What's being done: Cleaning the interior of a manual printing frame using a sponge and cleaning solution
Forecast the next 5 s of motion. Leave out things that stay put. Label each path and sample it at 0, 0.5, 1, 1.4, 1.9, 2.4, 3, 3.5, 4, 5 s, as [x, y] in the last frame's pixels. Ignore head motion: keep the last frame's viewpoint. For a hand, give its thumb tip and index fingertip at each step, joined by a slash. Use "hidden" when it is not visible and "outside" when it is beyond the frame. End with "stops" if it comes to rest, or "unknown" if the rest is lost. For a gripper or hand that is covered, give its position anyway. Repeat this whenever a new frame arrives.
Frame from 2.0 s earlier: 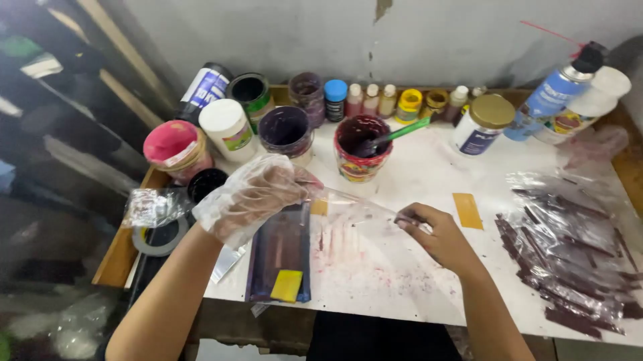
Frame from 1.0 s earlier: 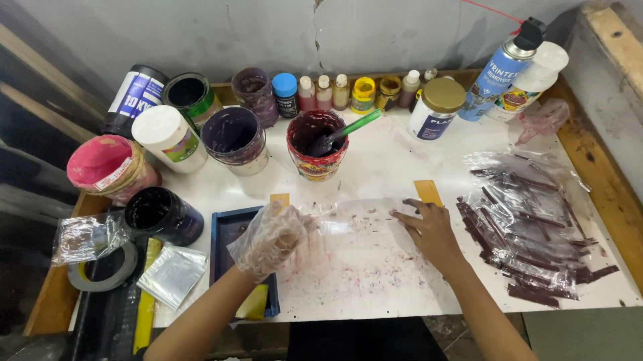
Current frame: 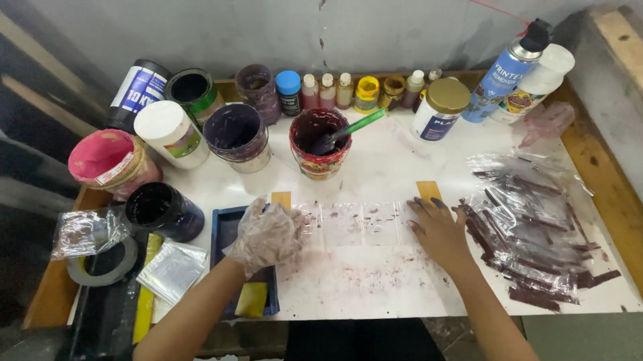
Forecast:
blue printing screen frame: [241, 263] [241, 263] [241, 263] [241, 263] [248, 260] [223, 267] [265, 243] [277, 226] [271, 232] [251, 233]
small yellow sponge: [252, 299] [252, 299] [252, 299] [252, 299] [252, 299] [232, 319] [269, 288] [284, 267] [280, 272] [264, 277]
left hand: [265, 197]/[298, 208] [292, 213]/[292, 207] [260, 250]/[249, 211] [215, 305]/[233, 265] [229, 288]/[215, 277] [192, 292]/[173, 290] [233, 258]/[220, 256] [254, 239]/[242, 235] [247, 244]/[236, 242] [227, 252]/[212, 249]
right hand: [411, 223]/[409, 204] [422, 227]/[423, 202] [424, 234]/[424, 211] [318, 253]/[319, 233] [256, 285]/[264, 250] [301, 253]/[303, 243] [298, 253]/[299, 244] [426, 239]/[429, 230] [430, 240]/[434, 232] [325, 257]/[325, 246]

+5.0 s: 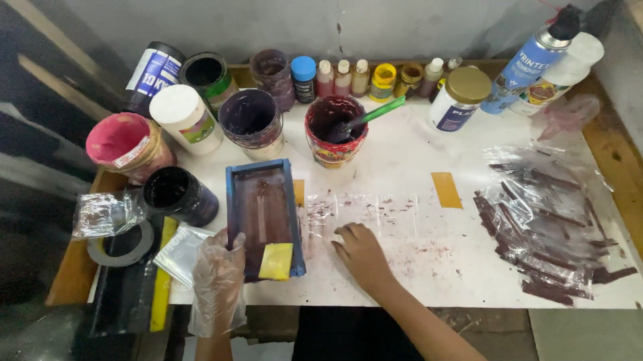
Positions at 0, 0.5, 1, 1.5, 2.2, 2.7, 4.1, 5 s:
blue printing screen frame: [263, 219] [264, 219] [270, 223] [299, 224] [315, 217] stops
small yellow sponge: [276, 261] [276, 261] [281, 265] [308, 264] [323, 252] stops
left hand: [240, 235]/[226, 232] [241, 235]/[227, 232] [248, 236]/[232, 235] [276, 234]/[266, 231] [296, 229]/[286, 223] [299, 229]/[287, 224] [303, 220]/[287, 214] [292, 219]/[291, 201]
right hand: [337, 243]/[337, 233] [313, 244]/[312, 233] [410, 234]/[410, 223] [411, 233]/[418, 219] [333, 229]/[342, 209] [337, 228]/[343, 208] [338, 231]/[345, 205] [339, 223]/[344, 198]

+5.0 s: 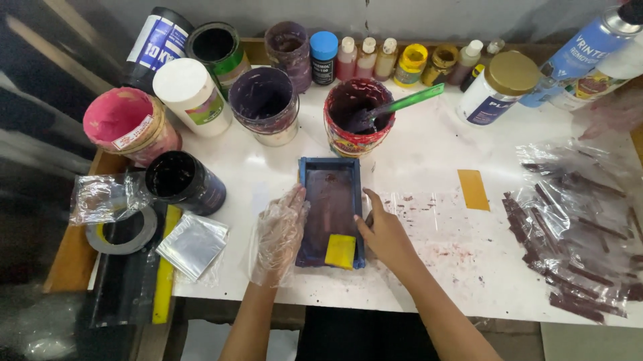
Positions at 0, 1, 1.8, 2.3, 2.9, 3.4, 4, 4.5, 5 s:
small yellow sponge: [341, 251] [341, 251] [341, 251] [341, 251] [341, 251] [341, 251] [338, 255] [337, 251] [331, 239]
left hand: [304, 212]/[302, 192] [307, 212]/[302, 192] [311, 209]/[300, 190] [310, 214]/[298, 198] [310, 215]/[298, 200] [310, 219]/[297, 204] [311, 212]/[291, 190] [329, 250]/[304, 196] [314, 251]/[302, 198]
right hand: [355, 222]/[362, 194] [429, 237]/[431, 219] [359, 236]/[362, 210] [352, 238]/[357, 209] [363, 233]/[369, 206] [451, 234]/[453, 220] [337, 276]/[339, 245] [337, 271]/[337, 249] [340, 249]/[334, 238]

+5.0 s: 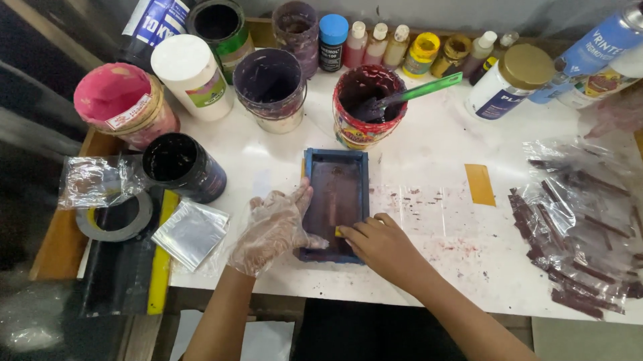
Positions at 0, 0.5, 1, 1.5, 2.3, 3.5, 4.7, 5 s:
small yellow sponge: [342, 232] [344, 173] [336, 167] [336, 176] [338, 198] [342, 179] [335, 226] [344, 171]
left hand: [322, 243]/[310, 189] [314, 232]/[312, 185] [272, 183]/[291, 172] [276, 203]/[279, 190] [296, 210]/[306, 188] [302, 214]/[308, 191] [310, 212]/[312, 190] [310, 212]/[307, 195]
right hand: [347, 242]/[341, 231] [351, 177]/[348, 171] [346, 168]/[341, 165] [343, 179]/[339, 175] [349, 203]/[342, 194] [350, 187]/[344, 182] [341, 230]/[336, 225] [351, 174]/[345, 171]

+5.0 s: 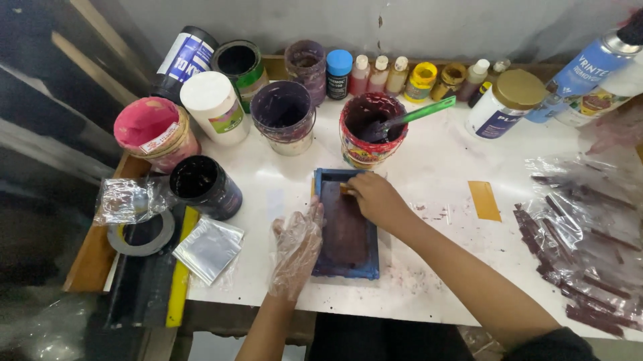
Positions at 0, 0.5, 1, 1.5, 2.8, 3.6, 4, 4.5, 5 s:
small yellow sponge: [347, 189] [346, 237] [350, 189] [346, 209] [348, 197] [341, 227] [343, 191] [343, 246] [342, 204]
right hand: [354, 191]/[349, 189] [352, 241]/[349, 241] [355, 192]/[355, 190] [355, 211]/[348, 202] [352, 201]/[349, 198] [352, 229]/[343, 221] [354, 194]/[345, 188] [351, 249]/[343, 245] [351, 209]/[345, 205]

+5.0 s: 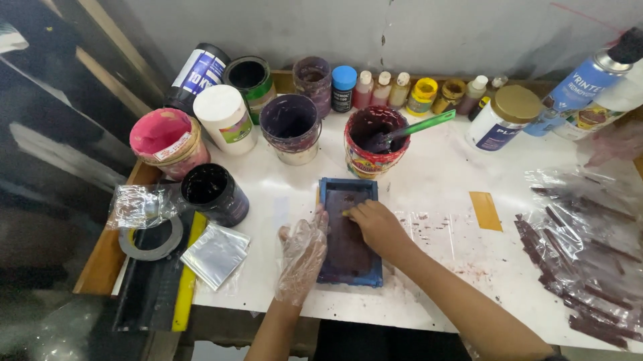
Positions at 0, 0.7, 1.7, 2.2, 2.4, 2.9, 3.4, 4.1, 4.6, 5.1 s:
small yellow sponge: [347, 213] [352, 212] [348, 200] [348, 247] [349, 212] [347, 242] [349, 242] [345, 226] [350, 233] [348, 256]
right hand: [356, 217]/[350, 213] [356, 220]/[355, 217] [354, 204]/[352, 202] [354, 246]/[351, 244] [358, 215]/[353, 211] [355, 242]/[351, 238] [357, 244]/[352, 240] [353, 229]/[349, 225] [357, 234]/[353, 233] [357, 261]/[347, 255]

